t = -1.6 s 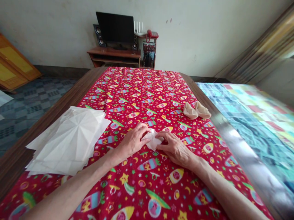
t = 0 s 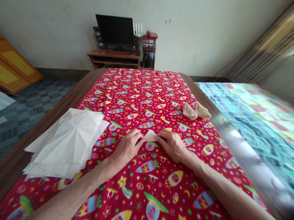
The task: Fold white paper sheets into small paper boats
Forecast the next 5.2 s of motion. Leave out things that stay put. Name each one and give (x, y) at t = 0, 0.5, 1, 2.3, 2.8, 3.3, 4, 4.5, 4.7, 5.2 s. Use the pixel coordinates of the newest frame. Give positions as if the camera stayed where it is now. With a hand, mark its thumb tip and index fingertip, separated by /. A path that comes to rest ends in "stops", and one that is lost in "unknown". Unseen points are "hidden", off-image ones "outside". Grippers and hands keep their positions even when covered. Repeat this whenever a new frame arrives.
left hand: (143, 139)/(143, 142) (143, 138)/(140, 141) (144, 144)/(155, 137) (144, 142)/(145, 136) (147, 139)/(144, 136) (151, 135)/(147, 128) (143, 137)/(151, 132) (146, 138)/(153, 133) stops
right hand: (156, 137)/(156, 141) (154, 136)/(159, 139) (154, 135)/(159, 139) (162, 146)/(156, 141) (153, 139)/(156, 139) (154, 136)/(155, 139) (156, 136)/(155, 136) (155, 136)/(154, 130) (156, 137)/(153, 137) (154, 135)/(152, 135)

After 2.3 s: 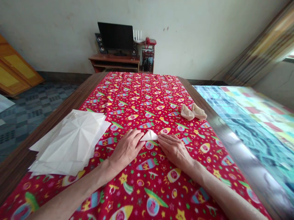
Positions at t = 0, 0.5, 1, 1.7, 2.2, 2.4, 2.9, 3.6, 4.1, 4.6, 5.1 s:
white folded paper boat: (149, 136) (148, 135) (148, 132) (150, 136) (151, 136) (151, 136) (150, 136) (151, 137) (152, 140) (153, 143) (152, 145)
left hand: (144, 141)/(145, 136) (147, 139)/(144, 136) (151, 134)/(147, 128) (143, 136)/(151, 132) (146, 137)/(152, 132) (146, 136)/(152, 132) (145, 136)/(152, 134) (147, 138)/(155, 133) (149, 141)/(155, 136) (145, 132)/(148, 129) (150, 136)/(149, 142)
right hand: (161, 145)/(155, 140) (152, 139)/(155, 138) (153, 135)/(154, 138) (155, 135)/(155, 136) (155, 136)/(153, 130) (155, 137)/(153, 136) (154, 135)/(152, 135) (155, 137)/(154, 137) (158, 142)/(155, 139) (161, 139)/(153, 137) (159, 141)/(152, 140)

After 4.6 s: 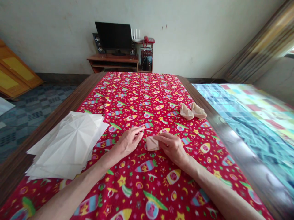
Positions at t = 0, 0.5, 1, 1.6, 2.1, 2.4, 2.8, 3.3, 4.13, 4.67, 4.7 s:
white folded paper boat: (152, 144) (150, 146) (150, 145) (151, 144) (150, 144) (150, 144) (151, 144) (150, 144) (144, 133) (151, 142) (150, 142)
left hand: (143, 133)/(147, 129) (149, 137)/(148, 143) (147, 136)/(145, 143) (147, 147)/(149, 147) (146, 145)/(145, 148) (145, 142)/(143, 145) (146, 142)/(142, 144) (148, 143)/(142, 144) (141, 133)/(142, 135) (147, 143)/(146, 146) (147, 143)/(146, 146)
right hand: (160, 139)/(152, 138) (158, 142)/(150, 141) (157, 141)/(150, 139) (158, 144)/(153, 141) (156, 143)/(155, 144) (156, 141)/(157, 143) (155, 140)/(158, 144) (153, 141)/(158, 143) (152, 141)/(152, 138) (156, 145)/(154, 146) (156, 145)/(154, 147)

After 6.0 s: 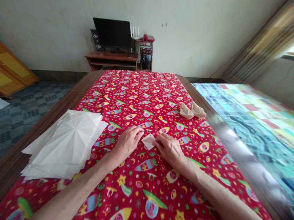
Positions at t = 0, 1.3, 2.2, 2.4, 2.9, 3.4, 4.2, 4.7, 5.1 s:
white folded paper boat: (149, 142) (152, 132) (155, 137) (155, 137) (152, 137) (149, 137) (149, 130) (145, 131) (147, 139)
left hand: (143, 133)/(145, 134) (144, 126)/(143, 129) (143, 144)/(156, 136) (151, 149)/(156, 136) (148, 149)/(154, 137) (136, 147)/(142, 139) (143, 129)/(141, 124) (147, 129)/(148, 127) (146, 132)/(148, 133)
right hand: (155, 142)/(157, 145) (163, 131)/(162, 133) (162, 134)/(163, 138) (163, 134)/(161, 133) (156, 152)/(152, 138) (161, 147)/(156, 139) (156, 137)/(159, 140) (148, 142)/(151, 142) (149, 140)/(150, 142)

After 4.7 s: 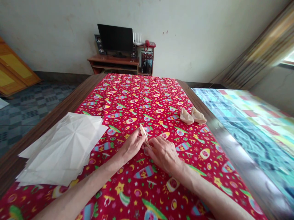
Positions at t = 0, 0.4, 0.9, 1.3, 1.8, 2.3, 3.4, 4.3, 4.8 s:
white folded paper boat: (145, 136) (147, 144) (147, 145) (150, 148) (151, 147) (158, 138) (187, 116) (185, 115) (188, 118)
left hand: (147, 134)/(148, 132) (146, 137)/(147, 138) (145, 138)/(149, 137) (145, 141)/(150, 132) (151, 140)/(154, 139) (150, 137)/(150, 129) (145, 137)/(151, 136) (144, 137)/(151, 136) (84, 155)/(84, 138)
right hand: (148, 147)/(150, 148) (148, 146)/(149, 147) (151, 144)/(146, 145) (156, 144)/(157, 148) (155, 142)/(154, 138) (161, 137)/(158, 140) (190, 115)/(189, 117) (184, 115)/(185, 122) (158, 148)/(161, 152)

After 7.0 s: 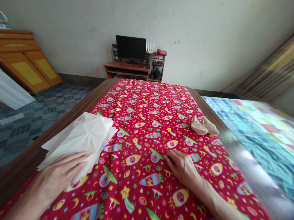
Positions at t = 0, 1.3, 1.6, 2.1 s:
creased white paper sheet: (86, 135) hidden (88, 135) (150, 144)
right hand: (166, 156)/(168, 162) (166, 156)/(168, 162) (166, 156)/(168, 162) (169, 156)/(169, 153)

